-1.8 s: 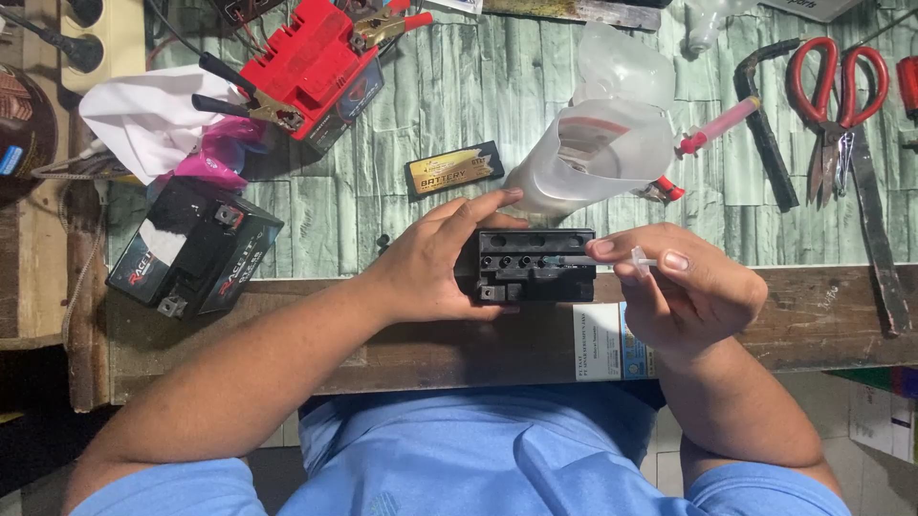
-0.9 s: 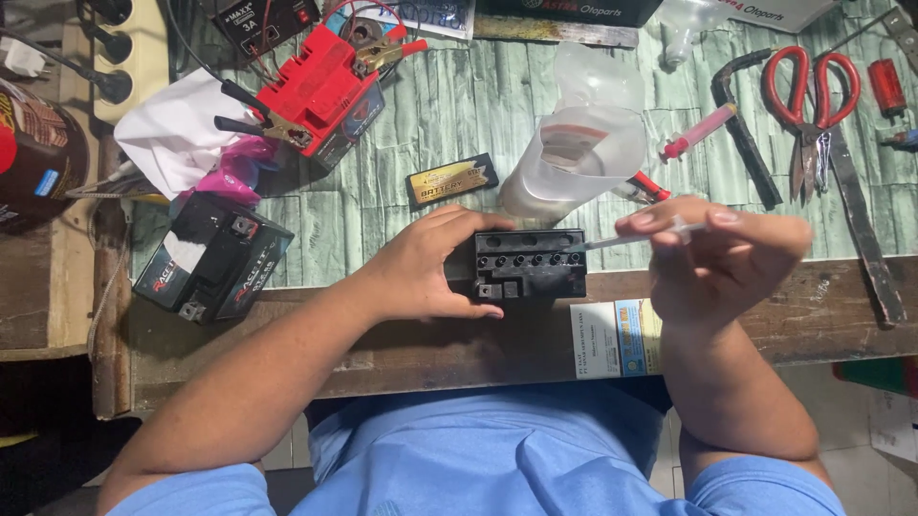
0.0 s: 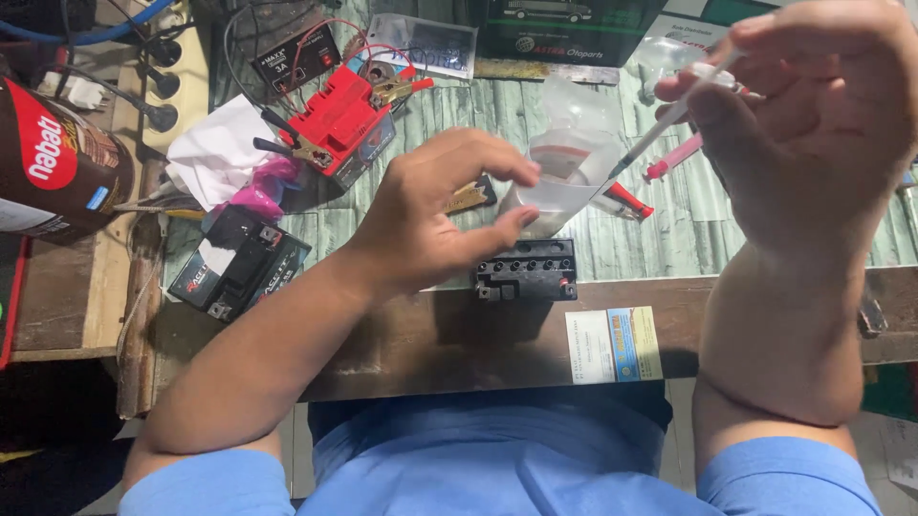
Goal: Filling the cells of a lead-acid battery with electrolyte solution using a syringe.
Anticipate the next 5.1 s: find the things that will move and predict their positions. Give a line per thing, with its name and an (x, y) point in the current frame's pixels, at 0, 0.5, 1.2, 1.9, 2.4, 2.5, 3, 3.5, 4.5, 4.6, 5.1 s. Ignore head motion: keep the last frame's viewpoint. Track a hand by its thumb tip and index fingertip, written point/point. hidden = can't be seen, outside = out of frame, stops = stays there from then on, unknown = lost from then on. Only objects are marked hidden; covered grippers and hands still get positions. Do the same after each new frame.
thin clear syringe with white plunger: (680, 107) (597, 99) (583, 114) (580, 120) (582, 118) (581, 118) (581, 119) (581, 120) (580, 121) (580, 120) (582, 111)
left hand: (533, 208)/(529, 186) (589, 134)/(583, 93) (582, 131)/(552, 114) (582, 135)/(547, 121) (583, 130)/(549, 120) (583, 132)/(550, 120) (583, 129)/(547, 119) (583, 130)/(549, 120) (580, 130)/(546, 122) (581, 132)/(552, 120) (585, 127)/(557, 107)
right hand: (693, 73)/(759, 42) (592, 107)/(618, 74) (579, 106)/(596, 94) (580, 97)/(611, 81) (586, 90)/(622, 70) (587, 89)/(623, 68) (591, 82)/(632, 44) (592, 80)/(641, 38) (596, 79)/(641, 45) (594, 77)/(634, 41) (569, 137)/(590, 50)

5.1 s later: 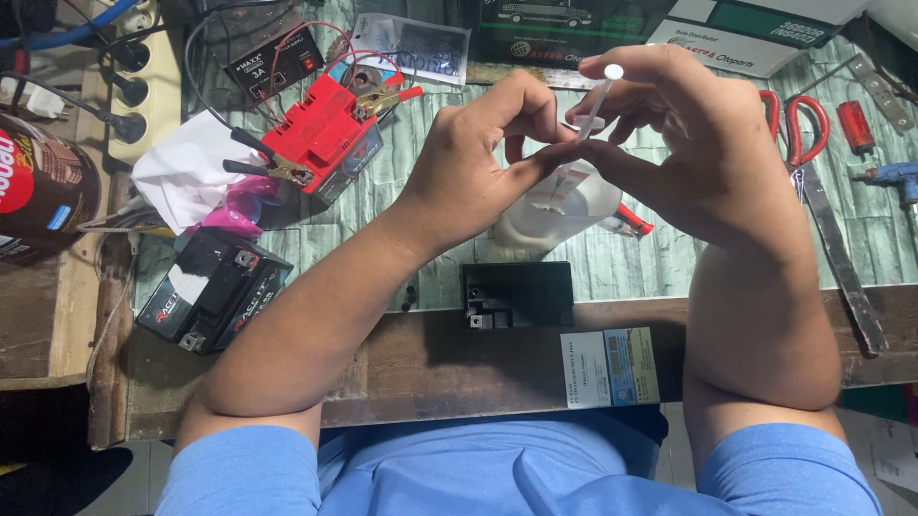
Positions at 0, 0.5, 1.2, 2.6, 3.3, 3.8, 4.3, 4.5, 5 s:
thin clear syringe with white plunger: (581, 138) (597, 127) (684, 107) (608, 262) (623, 239) (583, 266) (558, 273) (562, 268) (590, 250)
left hand: (584, 155)/(553, 134) (553, 127)/(532, 121) (479, 316)/(420, 322) (494, 356)/(503, 251) (482, 342)/(497, 260) stops
right hand: (567, 163)/(590, 72) (596, 123)/(643, 59) (692, 86)/(748, 52) (624, 260)/(694, 249) (641, 231)/(721, 207) (590, 266)/(659, 256) (560, 279)/(627, 263) (561, 270)/(631, 252) (591, 253)/(678, 209)

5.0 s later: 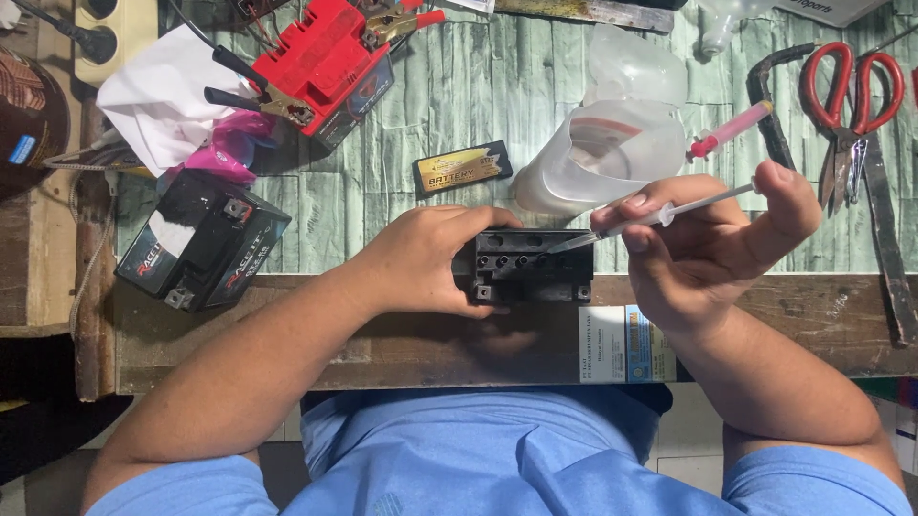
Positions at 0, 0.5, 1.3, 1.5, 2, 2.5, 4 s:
thin clear syringe with white plunger: (635, 224) (634, 223) (687, 200) (689, 196) (633, 263) (610, 259) (591, 257)
right hand: (632, 226)/(760, 182) (636, 227)/(755, 182) (713, 181)/(828, 119) (714, 178)/(827, 115) (651, 268)/(759, 280) (626, 265)/(712, 269) (608, 259)/(684, 257)

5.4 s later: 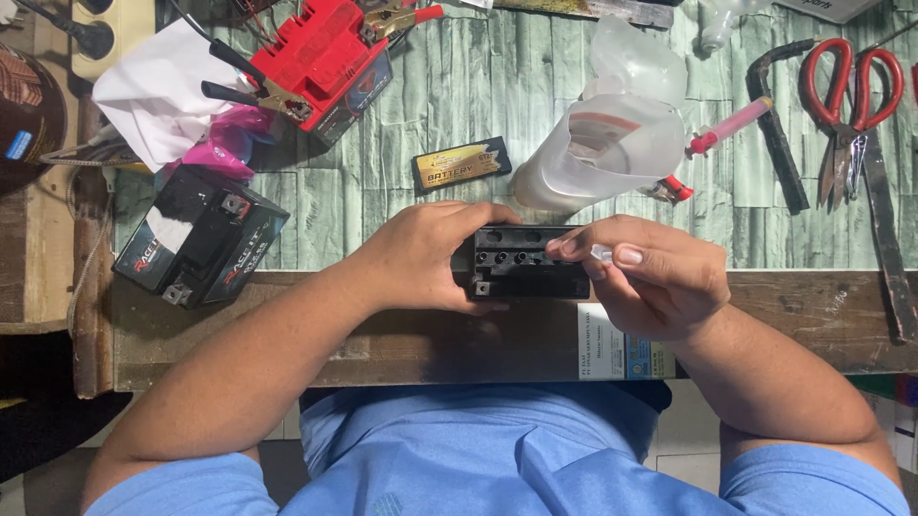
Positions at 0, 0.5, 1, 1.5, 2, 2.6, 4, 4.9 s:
thin clear syringe with white plunger: (585, 254) (606, 250) (786, 195) (851, 64) (705, 75) (644, 77) (642, 87) (647, 86)
left hand: (501, 313)/(514, 224) (500, 311)/(514, 223) (497, 332)/(524, 211) (536, 288)/(542, 250) (686, 124)/(676, 86) (649, 110)/(630, 44) (636, 103)/(645, 41) (652, 101)/(638, 61)
right hand: (602, 261)/(624, 254) (613, 255)/(649, 245) (830, 174)/outside (905, 25)/outside (704, 86)/(763, 26) (631, 78)/(668, 42) (627, 73)/(662, 71) (638, 62)/(690, 66)

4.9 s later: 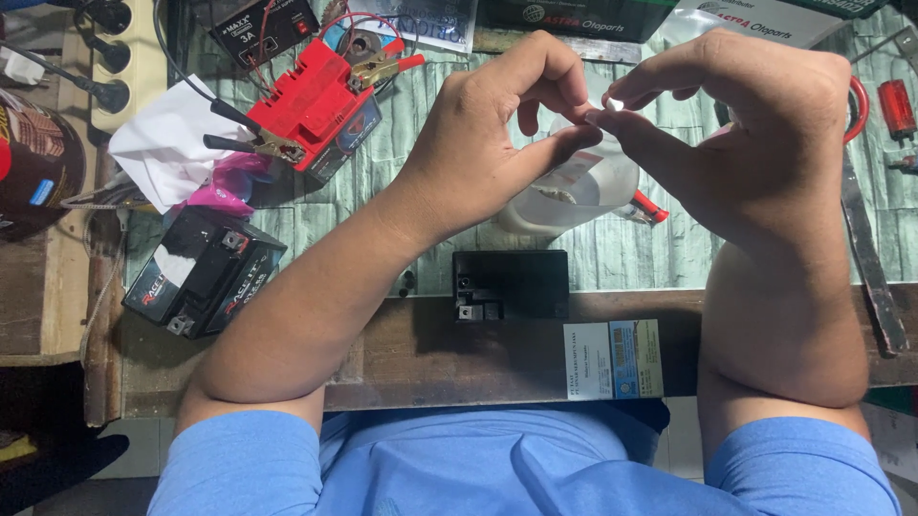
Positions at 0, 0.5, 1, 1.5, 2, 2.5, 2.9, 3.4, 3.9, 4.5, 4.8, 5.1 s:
left hand: (600, 135)/(580, 103) (608, 139)/(581, 108) (609, 144)/(582, 109) (606, 144)/(581, 114) (605, 148)/(582, 113) (604, 148)/(578, 119) (598, 150)/(576, 120) (607, 150)/(577, 102) (605, 131)/(572, 92) (597, 123)/(572, 87) stops
right hand: (589, 100)/(632, 103) (602, 93)/(648, 84) (607, 88)/(666, 71) (617, 80)/(672, 60) (622, 80)/(685, 57) (637, 75)/(712, 42) (666, 60)/(755, 44) (604, 117)/(668, 24) (583, 153)/outside (580, 142)/outside (583, 140)/outside (582, 137)/outside

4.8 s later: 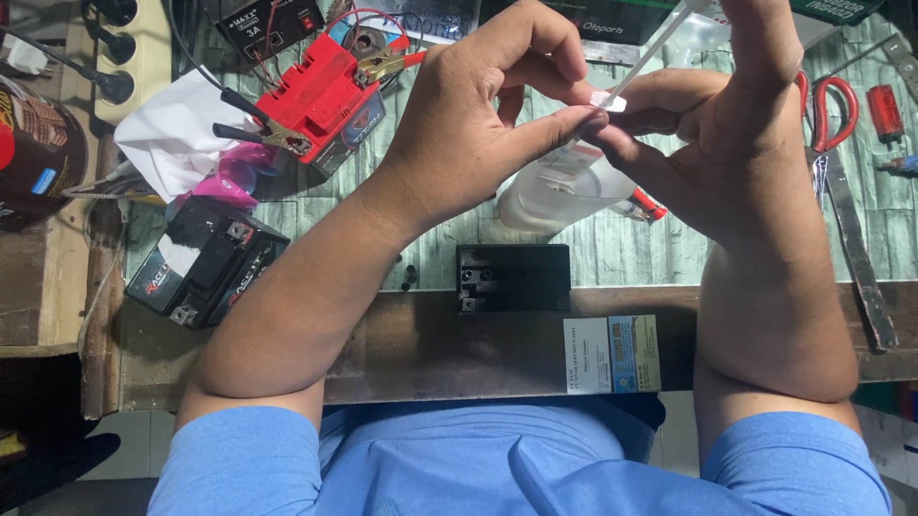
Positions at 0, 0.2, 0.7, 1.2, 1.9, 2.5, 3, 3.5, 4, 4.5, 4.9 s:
thin clear syringe with white plunger: (601, 112) (601, 111) (604, 104) (609, 103) (800, 158) (636, 245) (613, 258) (597, 262) (579, 265) stops
left hand: (600, 114)/(581, 77) (598, 116)/(578, 77) (601, 113)/(580, 76) (602, 103)/(581, 83) (556, 247)/(518, 247) (464, 255)/(450, 216) (503, 317)/(498, 226) (505, 329)/(504, 233) (502, 337)/(506, 230) stops
right hand: (588, 135)/outside (587, 132)/outside (586, 120)/outside (588, 116)/outside (855, 184)/(854, 160) (634, 247)/(724, 206) (614, 254)/(693, 215) (605, 268)/(752, 244) (597, 273)/(717, 256) (599, 267)/(706, 256) (601, 273)/(702, 263)

